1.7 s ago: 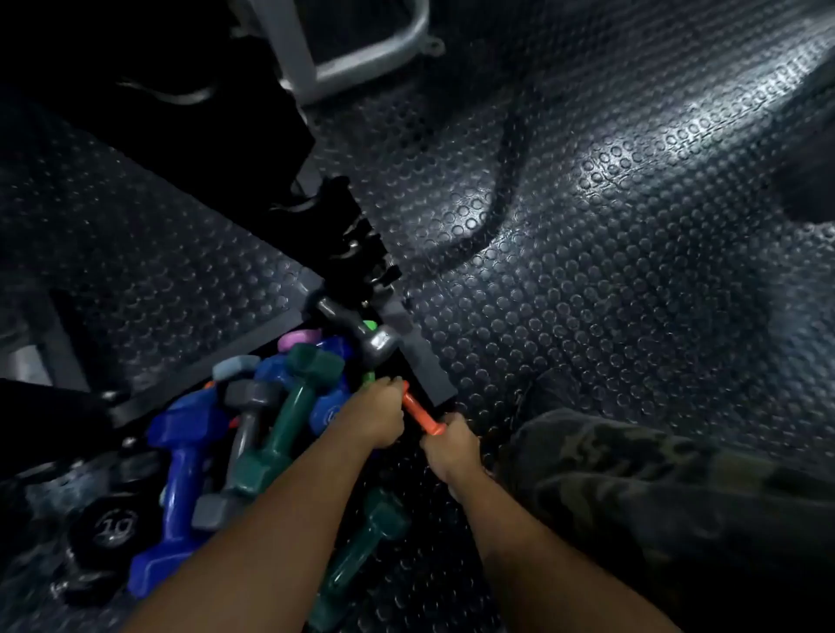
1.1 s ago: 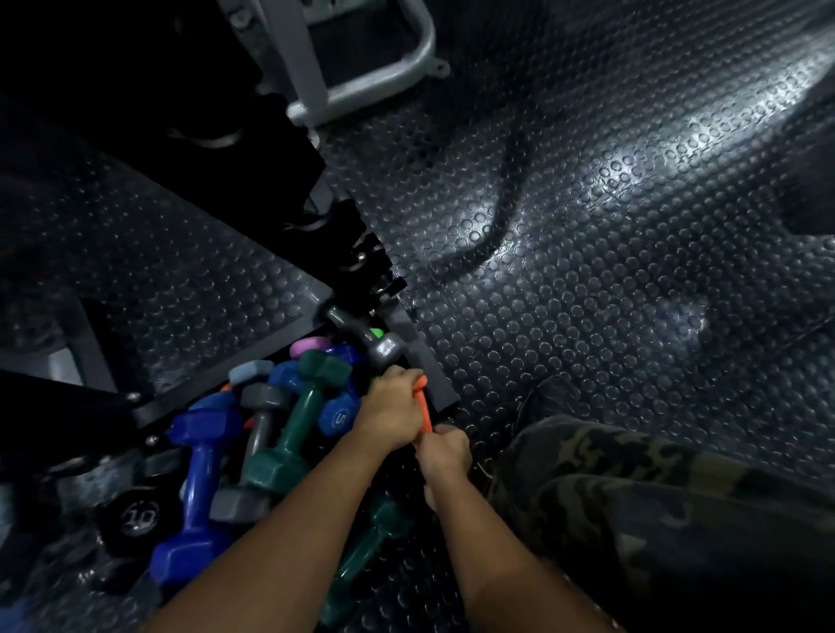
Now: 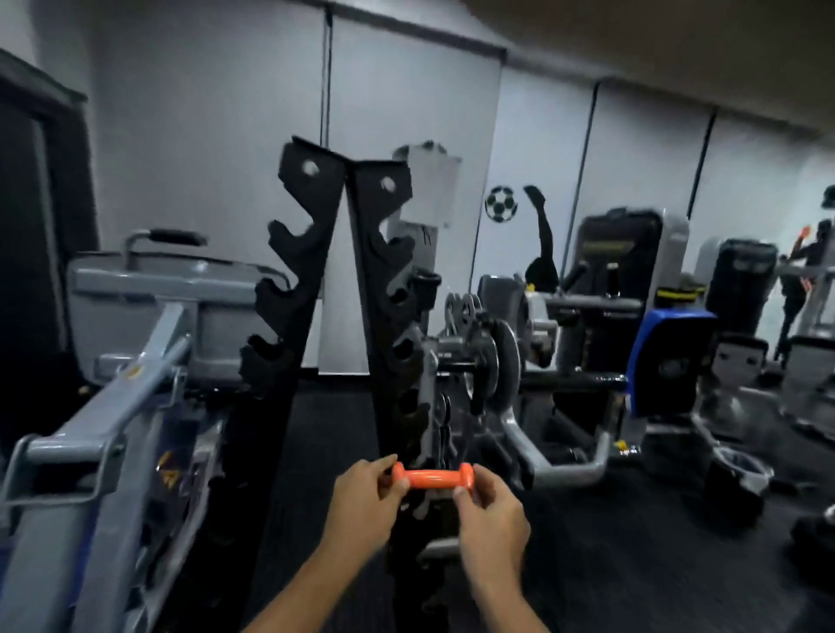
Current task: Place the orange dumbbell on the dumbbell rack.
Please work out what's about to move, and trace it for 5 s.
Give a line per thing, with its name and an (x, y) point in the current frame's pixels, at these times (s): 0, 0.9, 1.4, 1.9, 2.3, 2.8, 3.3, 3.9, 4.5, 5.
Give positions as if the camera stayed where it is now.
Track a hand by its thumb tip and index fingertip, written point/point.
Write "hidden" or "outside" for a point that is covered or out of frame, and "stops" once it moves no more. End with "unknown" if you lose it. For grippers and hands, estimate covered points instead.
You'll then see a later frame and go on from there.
small orange dumbbell: (433, 478) (401, 248) (408, 228) (398, 241) stops
left hand: (408, 474)/(398, 448) (379, 264)/(365, 222) (410, 248)/(399, 213) (410, 248)/(397, 214) (403, 243)/(395, 209) (402, 245)/(398, 214) (401, 253)/(397, 216) (392, 258)/(388, 223) (364, 339)/(358, 289) (330, 455)/(323, 391)
right hand: (459, 486)/(466, 464) (430, 251)/(434, 230) (420, 229)/(422, 212) (400, 239)/(384, 232) (401, 234)/(387, 228) (393, 230)/(387, 228) (396, 232)/(385, 228) (415, 223)/(412, 220) (387, 318)/(384, 293) (359, 426)/(360, 391)

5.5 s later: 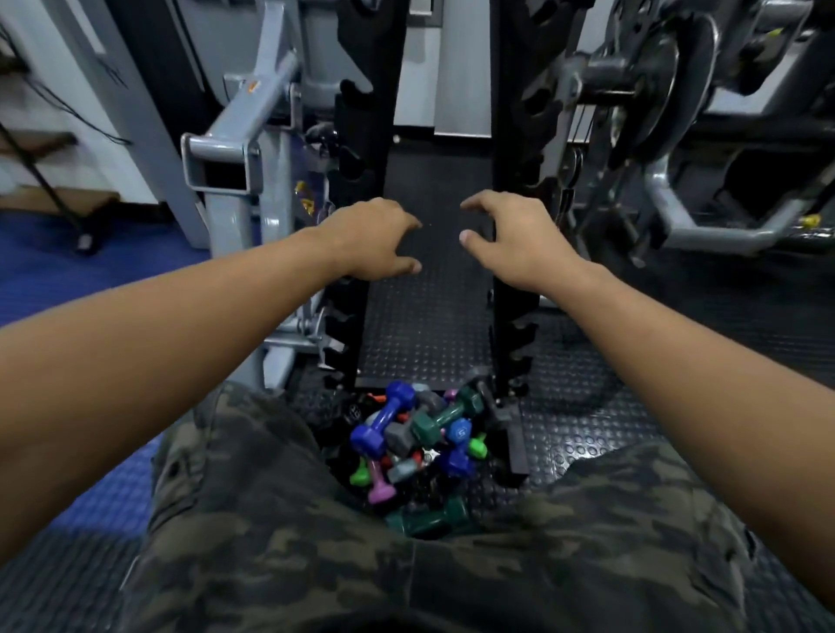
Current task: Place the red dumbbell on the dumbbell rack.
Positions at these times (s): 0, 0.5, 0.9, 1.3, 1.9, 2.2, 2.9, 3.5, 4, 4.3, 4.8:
large dark green dumbbell: (447, 415) (447, 415) (447, 415) (447, 415) (447, 415) (450, 409) (480, 425) (502, 472) (493, 462) stops
large gray dumbbell: (412, 423) (412, 423) (412, 423) (412, 423) (412, 423) (412, 423) (412, 423) (416, 420) (416, 417) (423, 410) (435, 422)
pale blue-gray dumbbell: (403, 469) (403, 469) (403, 469) (403, 469) (403, 469) (403, 469) (403, 469) (403, 469) (403, 469) (394, 460) (380, 443)
left hand: (423, 271)/(416, 222) (418, 330)/(411, 288) (406, 356)/(398, 323) (396, 389)/(386, 370) (411, 440)/(409, 412) (418, 435)/(415, 408) (441, 452)/(446, 411) (420, 446)/(424, 406) (414, 446)/(426, 407) (435, 428)/(430, 395) (427, 409)/(434, 406)
right hand: (461, 234)/(466, 206) (448, 307)/(453, 284) (437, 347)/(442, 329) (430, 382)/(433, 374) (426, 452)/(433, 453) (429, 403)/(426, 420) (469, 426)/(468, 433) (488, 476)/(502, 488) (406, 458)/(416, 451) (386, 467)/(405, 456) (373, 439)/(386, 446)

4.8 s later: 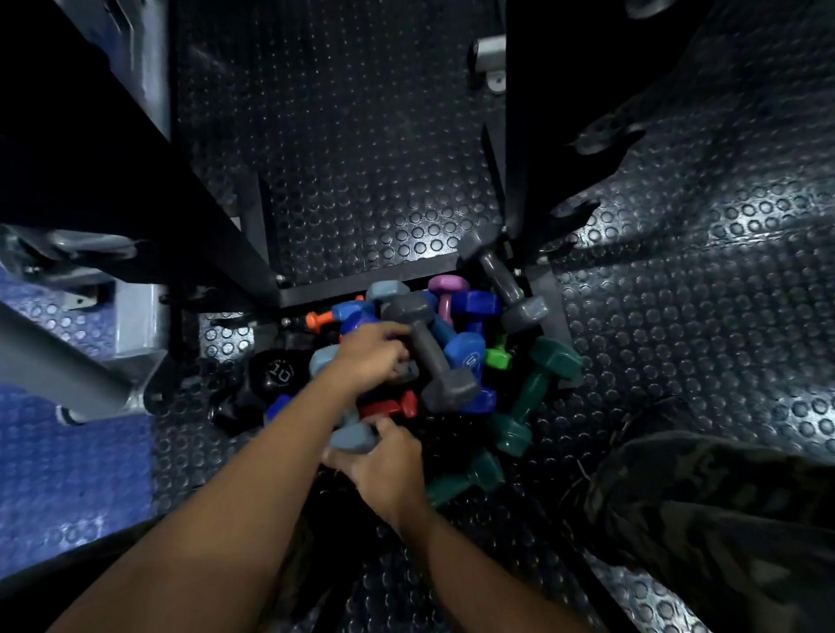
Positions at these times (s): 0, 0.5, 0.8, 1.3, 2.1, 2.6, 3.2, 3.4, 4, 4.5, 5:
small red dumbbell: (388, 407) (388, 407) (377, 414) (380, 420) (453, 449) (458, 432) hidden hidden hidden hidden hidden
pale blue-gray dumbbell: (346, 411) (346, 385) stops
left hand: (406, 352)/(417, 339) (392, 427)/(331, 344) (387, 424)/(338, 346) (384, 421)/(343, 350) (408, 443)/(395, 372) (413, 452)/(403, 431) unknown
right hand: (321, 456)/(353, 434) (388, 446)/(378, 422) (392, 431)/(388, 392) (400, 424)/(411, 412) (463, 479)/(478, 467) (492, 469)/(484, 427) unknown

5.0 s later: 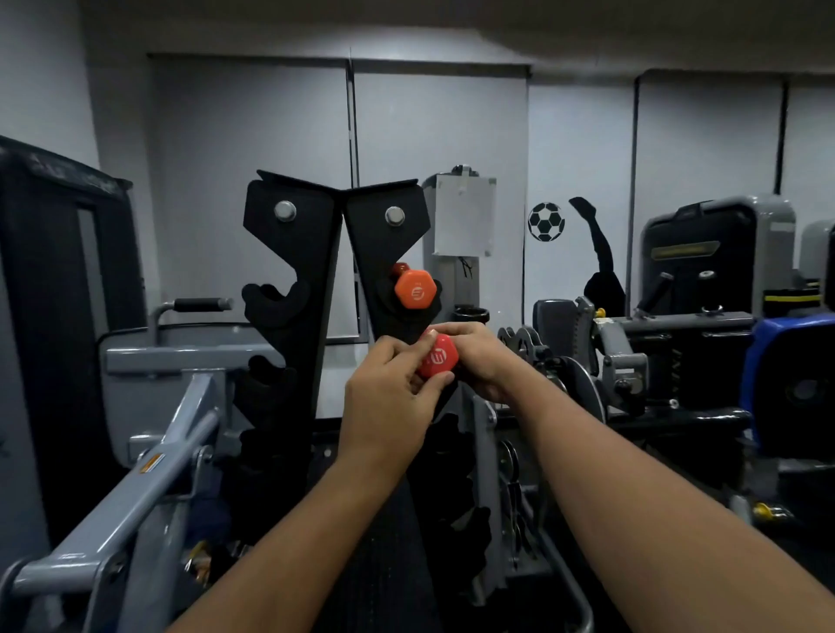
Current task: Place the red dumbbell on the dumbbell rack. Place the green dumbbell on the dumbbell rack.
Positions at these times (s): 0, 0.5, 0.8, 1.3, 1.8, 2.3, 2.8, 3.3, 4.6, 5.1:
left hand: (452, 375)/(430, 330) (418, 403)/(407, 356) (401, 544)/(379, 448) outside outside outside outside outside outside outside
right hand: (431, 347)/(421, 341) (466, 354)/(465, 336) (418, 462)/(435, 414) outside outside outside outside outside outside outside

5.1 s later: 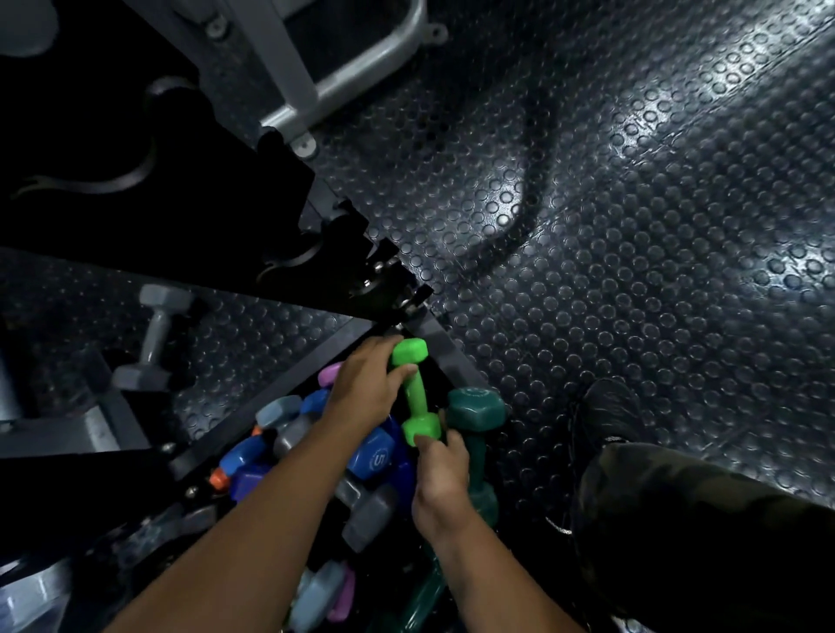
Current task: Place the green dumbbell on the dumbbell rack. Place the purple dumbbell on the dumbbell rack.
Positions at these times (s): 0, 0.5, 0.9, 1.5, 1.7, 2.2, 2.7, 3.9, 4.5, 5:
bright green dumbbell: (415, 392) (407, 392) (373, 441) hidden hidden hidden hidden hidden hidden hidden
left hand: (411, 366)/(399, 338) (397, 366)/(377, 338) (328, 437)/(294, 415) unknown
right hand: (407, 443)/(416, 419) (411, 423)/(436, 420) (400, 469)/(431, 448) unknown

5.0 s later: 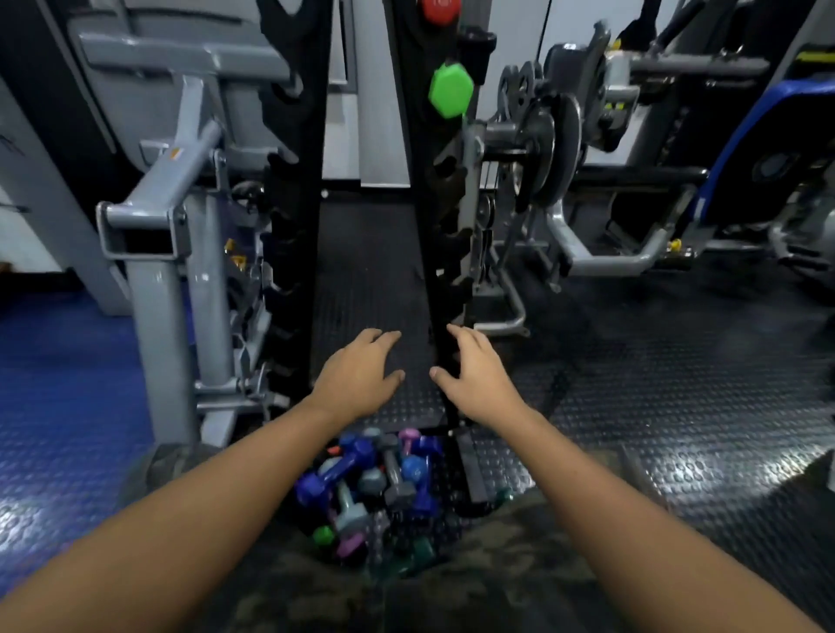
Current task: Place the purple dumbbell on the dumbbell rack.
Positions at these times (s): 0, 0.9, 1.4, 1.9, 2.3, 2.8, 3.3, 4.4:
pinkish-purple dumbbell: (408, 441) (408, 441) (408, 441) (408, 441) (408, 441) (416, 456) stops
left hand: (404, 372)/(395, 329) (347, 428)/(338, 405) (359, 447)/(354, 433) (411, 449)/(409, 430) (423, 472)/(420, 457) (407, 468)/(411, 455) (407, 465)/(411, 452) (412, 480)/(415, 466)
right hand: (431, 366)/(451, 323) (403, 430)/(414, 413) (404, 470)/(414, 460) (434, 460)/(434, 457) (426, 451)/(415, 432) (425, 451)/(428, 436) (421, 441)/(422, 436) (429, 461)/(426, 445)

